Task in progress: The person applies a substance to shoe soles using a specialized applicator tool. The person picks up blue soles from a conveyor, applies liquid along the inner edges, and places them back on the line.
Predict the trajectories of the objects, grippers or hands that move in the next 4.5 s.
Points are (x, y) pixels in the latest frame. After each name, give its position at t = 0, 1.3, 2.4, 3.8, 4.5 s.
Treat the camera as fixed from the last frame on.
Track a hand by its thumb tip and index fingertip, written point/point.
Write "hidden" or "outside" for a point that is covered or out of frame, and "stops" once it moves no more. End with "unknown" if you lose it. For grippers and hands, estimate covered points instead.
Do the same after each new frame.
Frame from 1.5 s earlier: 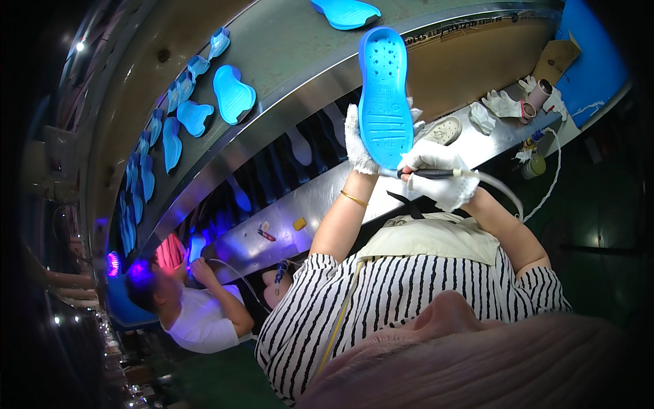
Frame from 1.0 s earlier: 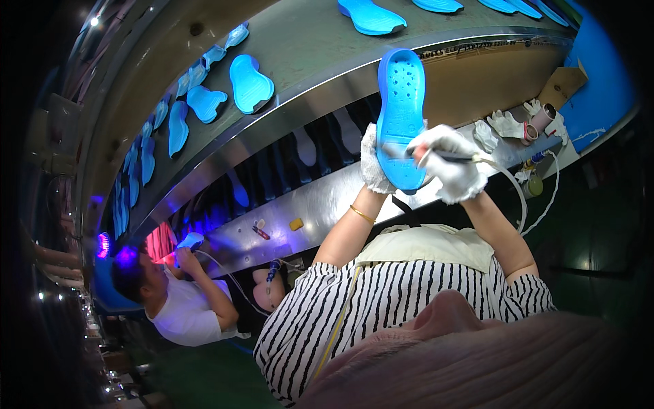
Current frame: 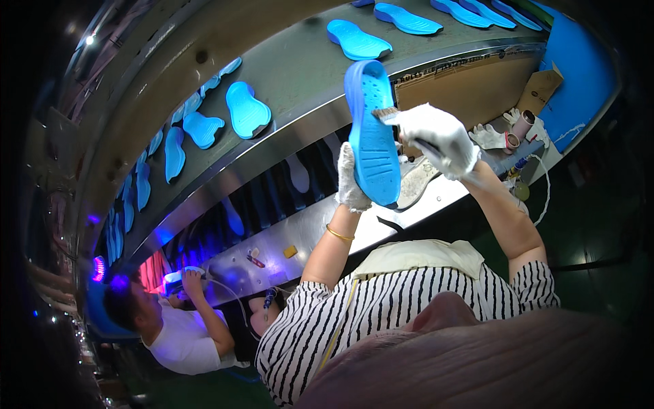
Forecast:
applicator brush with hose: (421, 141) (441, 167) (433, 175) (402, 171) (405, 192)
blue shoe sole: (373, 133) (310, 76) stops
blue shoe sole: (247, 109) (191, 139) (178, 158) (371, 203) (363, 207)
left hand: (338, 142)/(381, 131) (214, 155)/(203, 143) (198, 162)/(189, 162) (325, 174)/(362, 159) (329, 198)/(372, 187)
right hand: (416, 144)/(412, 138) (434, 172)/(432, 164) (423, 179)/(425, 171) (380, 177)/(380, 170) (390, 203)/(392, 197)

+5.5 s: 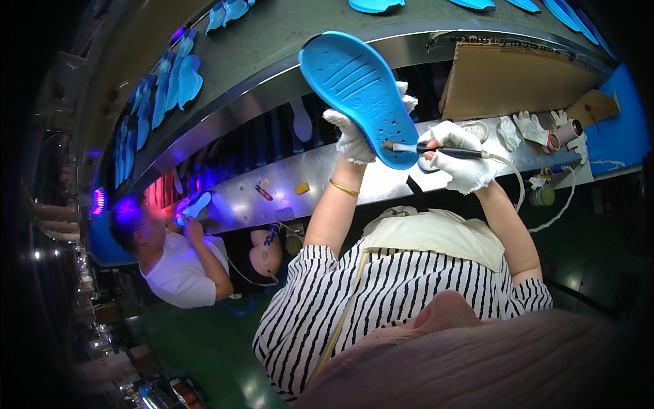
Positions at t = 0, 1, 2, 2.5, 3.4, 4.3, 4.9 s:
applicator brush with hose: (441, 150) (464, 145) (465, 150) (446, 165) (465, 161) (457, 178) (454, 169)
blue shoe sole: (360, 97) (412, 117) (430, 149) (409, 130) (421, 99) (401, 76) (444, 113)
left hand: (317, 118)/(387, 76) (412, 82)/(419, 92) (402, 114)/(437, 114) (369, 103)/(420, 102) (376, 102)/(436, 92) (353, 86)/(415, 70) (411, 81)/(438, 100)
right hand: (426, 159)/(429, 150) (445, 160)/(442, 150) (450, 143)/(452, 125) (436, 168)/(433, 155) (451, 161)/(453, 153) (441, 185)/(442, 177) (442, 179)/(438, 170)

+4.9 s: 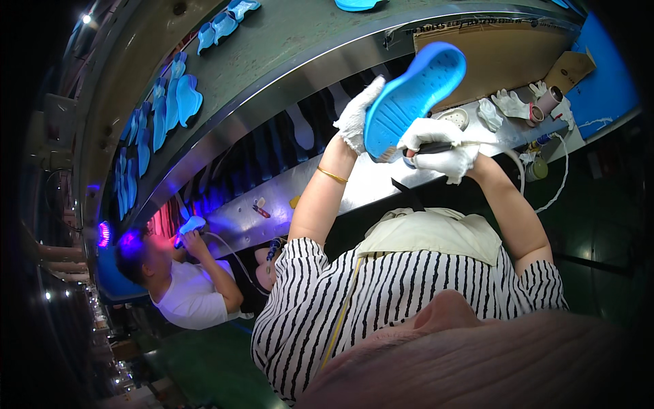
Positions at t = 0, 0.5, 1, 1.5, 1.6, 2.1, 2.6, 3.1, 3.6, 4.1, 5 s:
applicator brush with hose: (429, 149) (455, 134) (446, 138) (427, 121) (422, 153) (444, 115) (462, 146) (447, 84) (454, 104) (449, 61) (407, 163)
blue shoe sole: (413, 100) (419, 114) (393, 84) (399, 94) (396, 96) (391, 101) (385, 90) (388, 100) (377, 95) (394, 112) (393, 101)
left hand: (376, 77)/(405, 91) (390, 82)/(412, 101) (353, 88)/(405, 76) (360, 100)/(402, 86) (358, 99)/(406, 89) (350, 98)/(395, 92) (341, 93)/(391, 85) (345, 102)/(388, 98) (335, 102)/(381, 94) (346, 108)/(399, 103) (349, 87)/(398, 89)
right hand: (420, 161)/(413, 153) (448, 151)/(443, 142) (428, 139)/(425, 137) (415, 127)/(416, 122) (408, 151)/(406, 147) (426, 119)/(424, 110) (453, 156)/(450, 149) (436, 83)/(433, 79) (434, 96)/(434, 97) (432, 56)/(432, 48) (399, 166)/(397, 161)

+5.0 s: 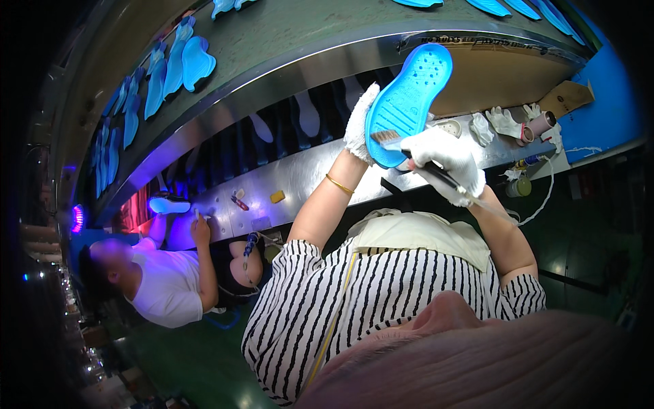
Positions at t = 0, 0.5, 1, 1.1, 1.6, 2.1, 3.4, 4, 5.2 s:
applicator brush with hose: (427, 167) (427, 176) (449, 157) (438, 149) (495, 98) (465, 132) (444, 139) (426, 170) (441, 160)
blue shoe sole: (408, 104) (410, 107) (413, 119) (415, 118) (353, 29) outside stops
blue shoe sole: (197, 62) (197, 62) (197, 62) (197, 62) (197, 62) (197, 62) (409, 154) (386, 150) (339, 100)
left hand: (373, 84)/(419, 94) (379, 79)/(409, 93) (388, 85)/(409, 98) (387, 85)/(409, 98) (310, 18)/(364, 19) (247, 54)/(241, 30) (365, 106)/(407, 101) (345, 97)/(399, 101) (287, 118)/(369, 72)
right hand: (417, 168)/(419, 164) (418, 179)/(422, 173) (434, 170)/(437, 158) (427, 161)/(426, 149) (491, 98)/(494, 89) (455, 134)/(461, 125) (422, 131)/(427, 124) (404, 174)/(410, 163) (426, 162)/(431, 155)

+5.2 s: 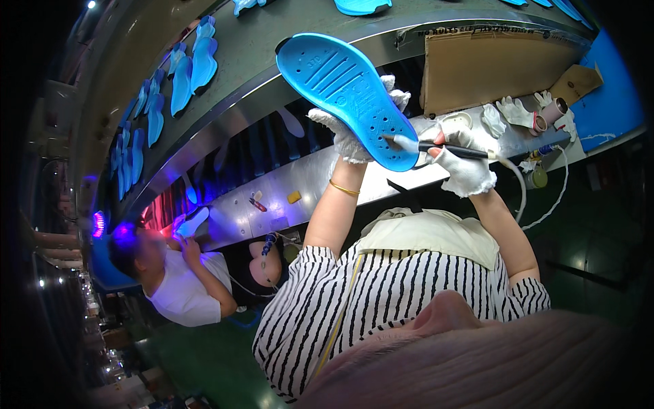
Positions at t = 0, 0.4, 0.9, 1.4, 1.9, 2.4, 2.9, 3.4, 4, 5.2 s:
applicator brush with hose: (445, 149) (444, 156) (437, 157) (464, 132) (462, 118) (434, 135) (444, 154) (468, 141) (432, 176) (427, 169)
blue shoe sole: (347, 99) (398, 102) (399, 114) (367, 84) (401, 140) (409, 127) (391, 120) (397, 105) (375, 82) (410, 90)
left hand: (303, 118)/(373, 71) (363, 95)/(412, 87) (394, 80)/(406, 94) (314, 77)/(364, 69) (375, 115)/(410, 112) (372, 99)/(412, 96) (350, 97)/(396, 90) (342, 117)/(411, 93) (331, 105)/(385, 74) (365, 71)/(409, 80)
right hand: (431, 151)/(436, 145) (426, 167)/(426, 161) (426, 166)/(424, 158) (442, 141)/(442, 129) (442, 115)/(448, 105) (424, 137)/(425, 123) (424, 161)/(426, 147) (450, 139)/(450, 130) (415, 177)/(418, 171) (415, 177)/(411, 166)

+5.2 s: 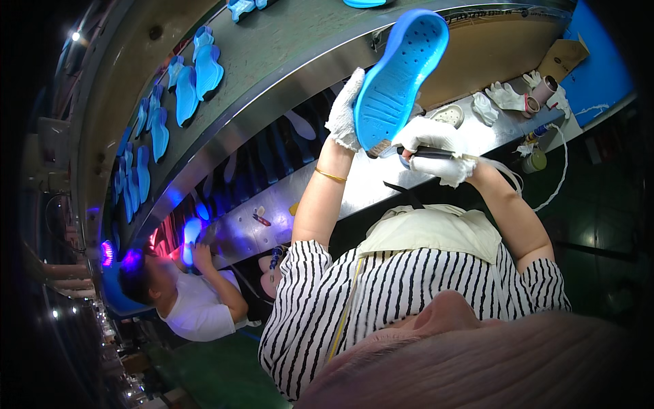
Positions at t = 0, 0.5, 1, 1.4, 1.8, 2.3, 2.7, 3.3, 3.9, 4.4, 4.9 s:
applicator brush with hose: (424, 153) (434, 147) (461, 131) (444, 146) (440, 125) (450, 75) (448, 98) (466, 120) (452, 121) (459, 114) (409, 110)
blue shoe sole: (400, 82) (421, 114) (419, 117) (396, 87) (394, 97) (401, 98) (387, 84) (294, 6) stops
blue shoe sole: (207, 69) (207, 69) (207, 69) (207, 69) (207, 69) (207, 69) (207, 69) (207, 69) (213, 69) (342, 180) (391, 154)
left hand: (356, 70)/(398, 74) (397, 85)/(411, 97) (397, 86)/(413, 102) (356, 85)/(408, 83) (353, 96)/(404, 86) (363, 97)/(411, 92) (348, 92)/(394, 85) (324, 32)/(323, 17) (241, 82)/(228, 73) (281, 90)/(319, 93) (328, 123)/(377, 103)
right hand: (414, 162)/(409, 152) (424, 161)/(420, 153) (453, 146)/(448, 140) (423, 154)/(421, 149) (416, 129)/(417, 118) (436, 73)/(436, 65) (440, 102)/(436, 95) (456, 124)/(456, 117) (443, 125)/(442, 114) (441, 113)/(443, 105) (389, 116)/(390, 101)

